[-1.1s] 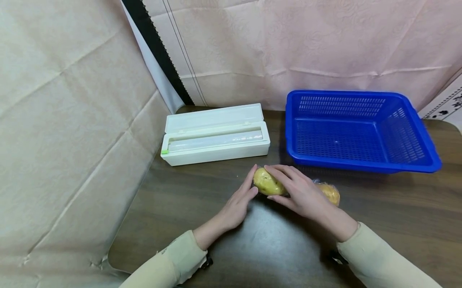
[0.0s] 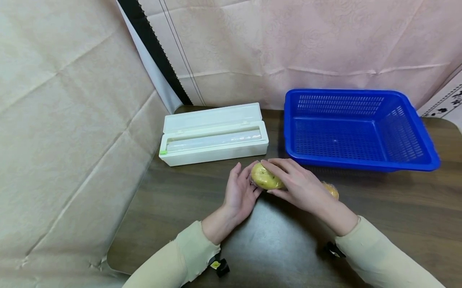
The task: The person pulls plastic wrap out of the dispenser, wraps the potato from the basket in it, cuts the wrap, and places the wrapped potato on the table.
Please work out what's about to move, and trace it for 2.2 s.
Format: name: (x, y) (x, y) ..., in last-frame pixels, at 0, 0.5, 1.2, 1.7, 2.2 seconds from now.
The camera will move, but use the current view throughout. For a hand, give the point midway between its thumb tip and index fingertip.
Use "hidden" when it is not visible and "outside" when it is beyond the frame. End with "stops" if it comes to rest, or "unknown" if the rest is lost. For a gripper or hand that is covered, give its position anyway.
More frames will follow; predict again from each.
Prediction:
yellow potato in plastic wrap: (267, 177) (269, 179) (293, 181) (341, 184) hidden
right hand: (263, 178) (266, 180) (290, 183) (335, 186) unknown

